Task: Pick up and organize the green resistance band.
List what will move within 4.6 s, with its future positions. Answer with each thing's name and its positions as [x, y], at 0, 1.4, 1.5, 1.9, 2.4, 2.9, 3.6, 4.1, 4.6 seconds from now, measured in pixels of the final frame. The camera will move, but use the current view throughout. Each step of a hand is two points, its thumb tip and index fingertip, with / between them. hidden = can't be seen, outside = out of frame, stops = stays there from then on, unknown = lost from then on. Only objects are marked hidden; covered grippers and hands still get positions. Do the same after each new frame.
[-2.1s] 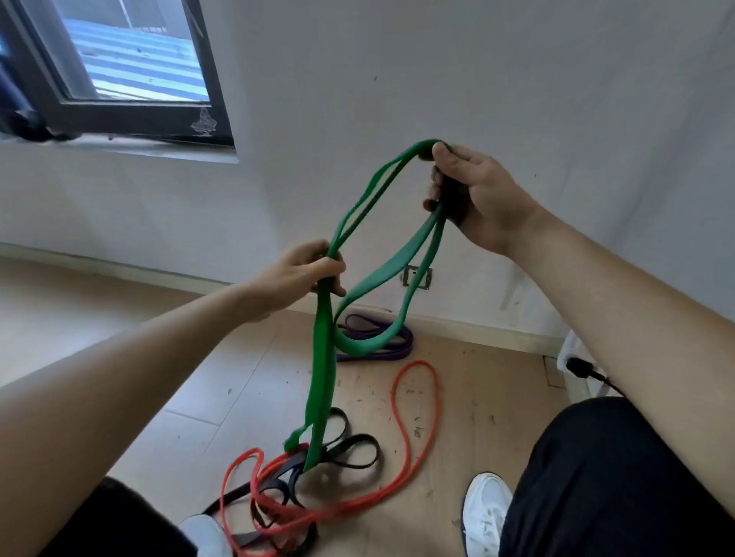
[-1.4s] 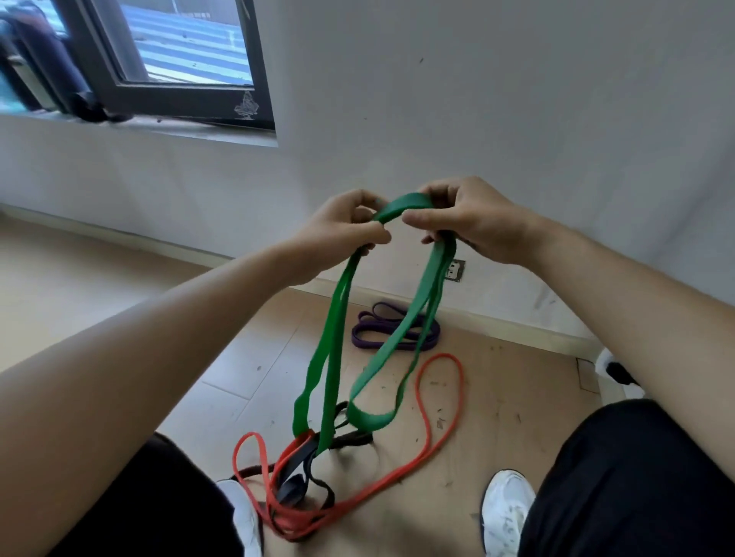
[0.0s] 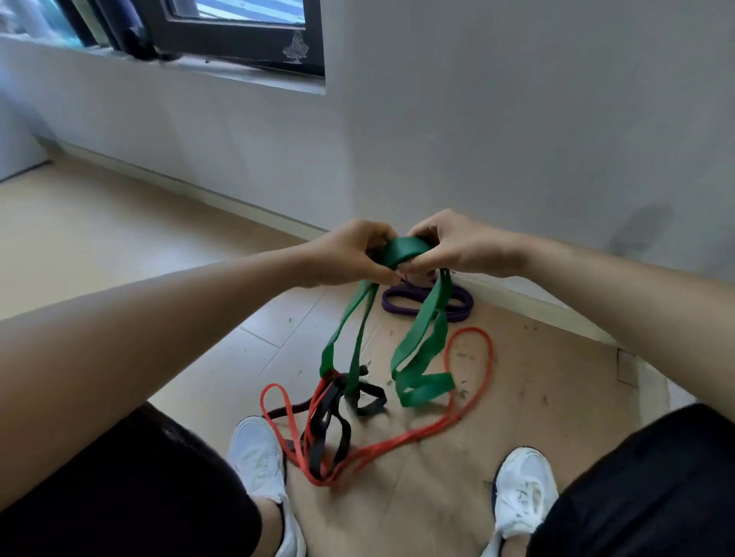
green resistance band: [403, 250] [422, 386] [423, 388] [428, 392] [424, 384] [416, 384] [413, 321] [439, 138] [430, 130]
black resistance band: [330, 416] [384, 414] [385, 414] [363, 414] [326, 416] [324, 392] stops
left hand: [396, 281]/[400, 260] [398, 444]/[366, 419] [388, 441]/[367, 423] [372, 395]/[369, 397] [298, 410]/[287, 405] [369, 424]/[368, 395] [385, 309]/[391, 288] [424, 169]/[427, 158] [396, 145]/[401, 137]
right hand: [403, 273]/[412, 270] [433, 368]/[443, 361] [435, 374]/[446, 366] [431, 359]/[447, 359] [441, 343]/[455, 344] [431, 353]/[441, 349] [410, 281]/[411, 266] [442, 168]/[445, 152] [455, 198]/[449, 184]

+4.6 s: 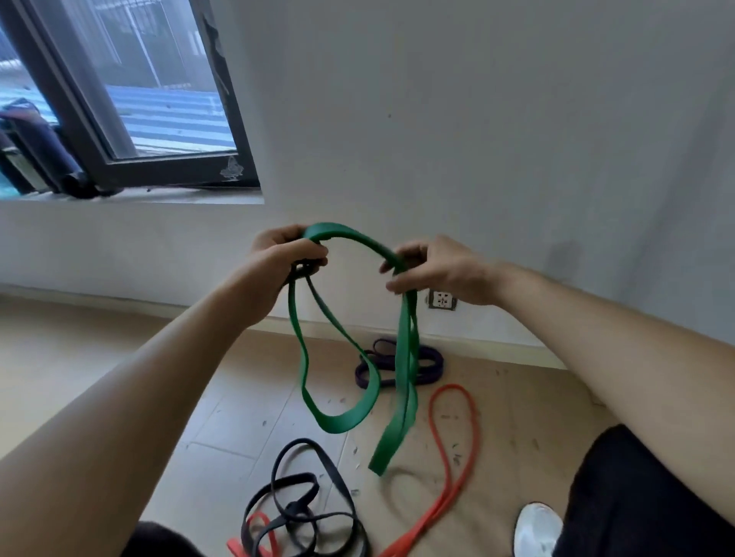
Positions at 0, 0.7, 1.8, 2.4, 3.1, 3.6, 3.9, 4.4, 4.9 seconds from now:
green resistance band: [354, 237] [360, 255] [414, 292] [406, 324] [391, 290] [387, 293] [394, 274] [396, 261] [394, 279]
left hand: [327, 256]/[331, 247] [360, 271]/[361, 262] [438, 304]/[419, 282] [415, 364]/[407, 354] [399, 311]/[398, 302] [402, 325]/[392, 308] [410, 324]/[399, 311] [406, 282]/[402, 259] [394, 304]/[391, 282]
right hand: [389, 286]/[382, 274] [375, 305]/[367, 286] [374, 227]/[366, 204] [437, 216]/[433, 194] [419, 309]/[396, 249] [406, 296]/[397, 275] [428, 242]/[424, 230] [434, 306]/[424, 286] [406, 294]/[398, 281]

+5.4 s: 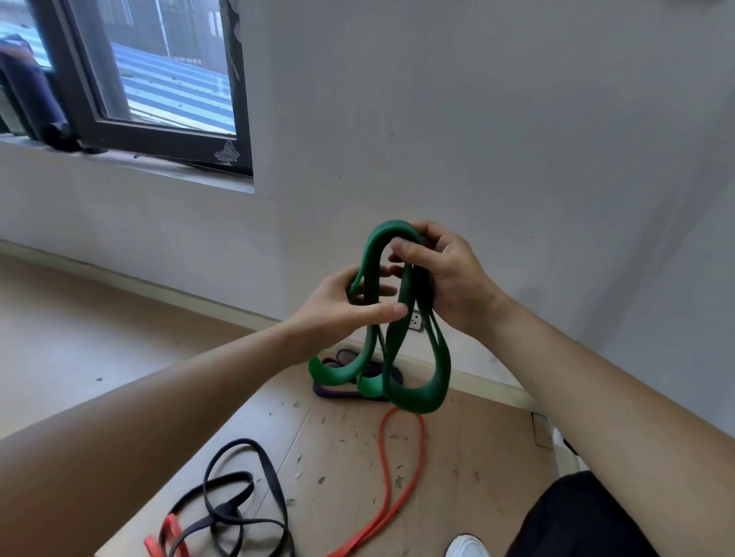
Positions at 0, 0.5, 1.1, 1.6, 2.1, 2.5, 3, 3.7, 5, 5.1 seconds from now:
green resistance band: [390, 299] [410, 296] [382, 315] [362, 327] [337, 344] [339, 343] [329, 371] [334, 420] [320, 430] [320, 432]
left hand: [403, 313]/[395, 276] [443, 324]/[406, 272] [393, 332]/[401, 300] [367, 354]/[368, 332] [352, 368]/[361, 335] [359, 364]/[356, 307] [314, 385]/[311, 367] [314, 405]/[309, 401] [287, 444]/[288, 427] [288, 444]/[287, 427]
right hand: [392, 245]/[392, 239] [389, 241]/[393, 228] [440, 264]/[429, 252] [389, 350]/[367, 269] [369, 343]/[361, 316] [377, 341]/[370, 321] [368, 370]/[360, 353] [342, 420]/[347, 407] [346, 453]/[339, 429] [348, 449]/[343, 432]

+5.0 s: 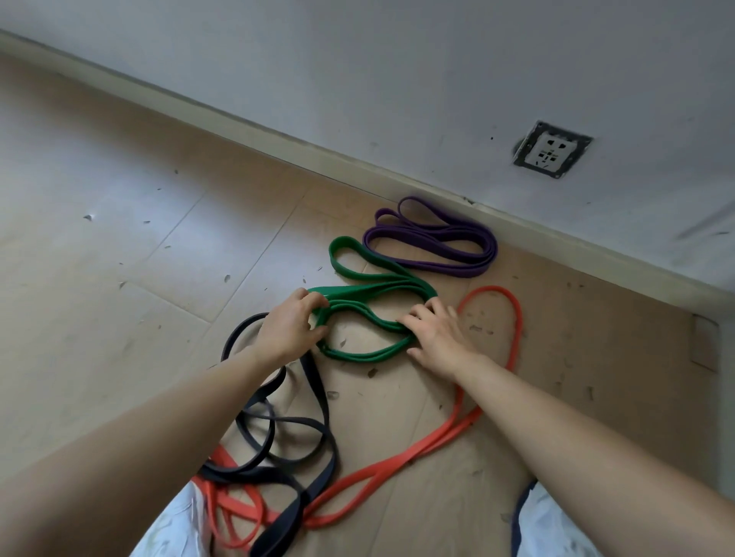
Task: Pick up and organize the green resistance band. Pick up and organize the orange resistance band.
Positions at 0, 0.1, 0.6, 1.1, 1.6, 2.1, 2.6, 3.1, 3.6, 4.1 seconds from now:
green resistance band: [370, 301] [370, 302] [366, 286] [363, 300] [368, 291] stops
orange resistance band: [408, 457] [408, 457] [408, 457] [408, 457] [408, 457] [408, 457] [399, 481] outside hidden hidden
left hand: [325, 328]/[326, 306] [326, 328]/[325, 305] [315, 288]/[328, 267] [315, 316]/[320, 311] [330, 302]/[326, 280] [335, 405]/[345, 384] [303, 451]/[309, 439] [380, 475]/[392, 470] outside unknown
right hand: [405, 347]/[397, 314] [408, 342]/[403, 319] [398, 315]/[407, 306] [400, 326]/[407, 311] [404, 329]/[404, 304] [414, 404]/[416, 381] [439, 443]/[433, 444] [436, 495]/[444, 507] outside unknown

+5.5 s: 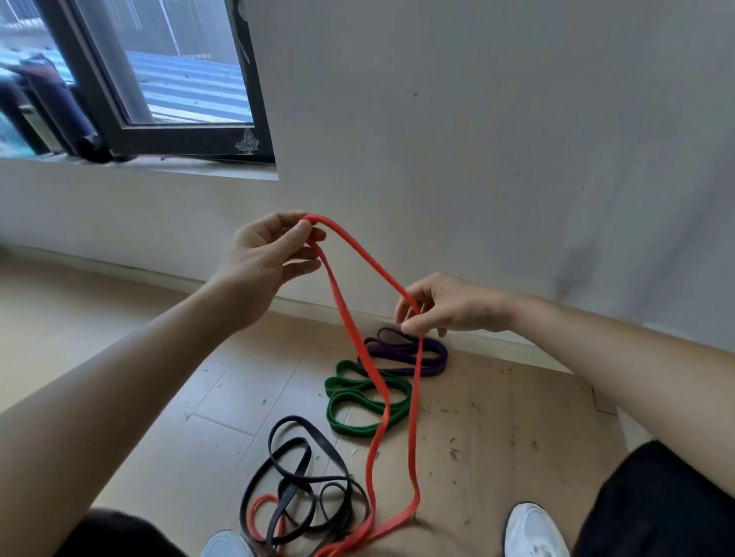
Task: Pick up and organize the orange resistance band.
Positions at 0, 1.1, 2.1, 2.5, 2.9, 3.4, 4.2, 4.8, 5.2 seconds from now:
orange resistance band: [362, 345] [396, 336] [407, 364] [398, 357] [424, 288] [430, 339] [432, 330] [448, 321] [426, 346]
left hand: [305, 229]/[318, 228] [306, 211]/[326, 213] [393, 302]/[388, 331] [367, 257]/[370, 278] [312, 219]/[316, 248] [362, 252]/[389, 288] [312, 211]/[311, 238] [331, 288]/[343, 309] [412, 282]/[404, 307]
right hand: [403, 329]/[401, 325] [381, 331]/[380, 333] [398, 321]/[395, 323] [392, 332]/[394, 331] [410, 263]/[406, 263] [406, 277]/[403, 280] [401, 306]/[407, 314] [431, 270]/[429, 271] [409, 313]/[408, 306]

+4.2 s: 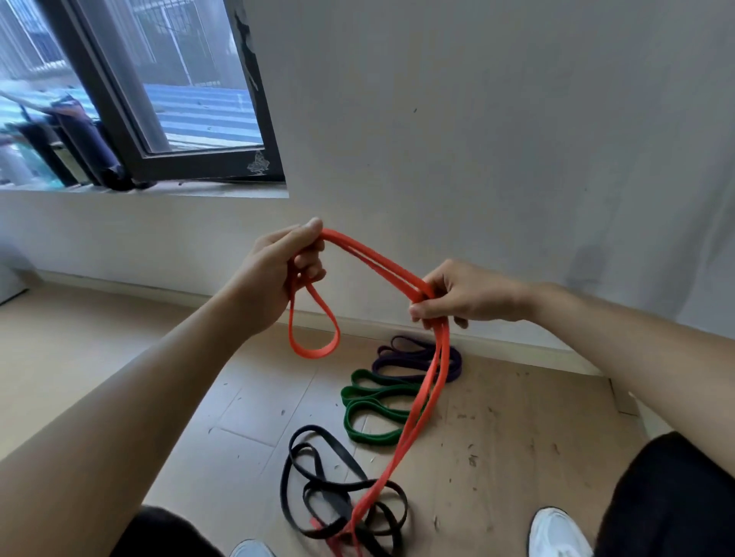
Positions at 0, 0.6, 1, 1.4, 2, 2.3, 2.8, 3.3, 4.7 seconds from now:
orange resistance band: [440, 333] [455, 324] [435, 348] [431, 343] [421, 252] [408, 260] [403, 271] [403, 292] [392, 273]
left hand: [321, 227]/[322, 252] [342, 297]/[355, 317] [418, 288]/[412, 312] [369, 257]/[372, 278] [338, 282]/[342, 299] [357, 302]/[361, 319] [386, 310]/[394, 321] [402, 299]/[398, 300] [377, 275]/[378, 273]
right hand: [410, 311]/[417, 320] [435, 276]/[434, 277] [417, 318]/[416, 312] [428, 351]/[429, 348] [451, 271]/[445, 266] [441, 270]/[434, 269] [420, 276]/[414, 275] [417, 317]/[413, 310] [413, 315]/[415, 314]

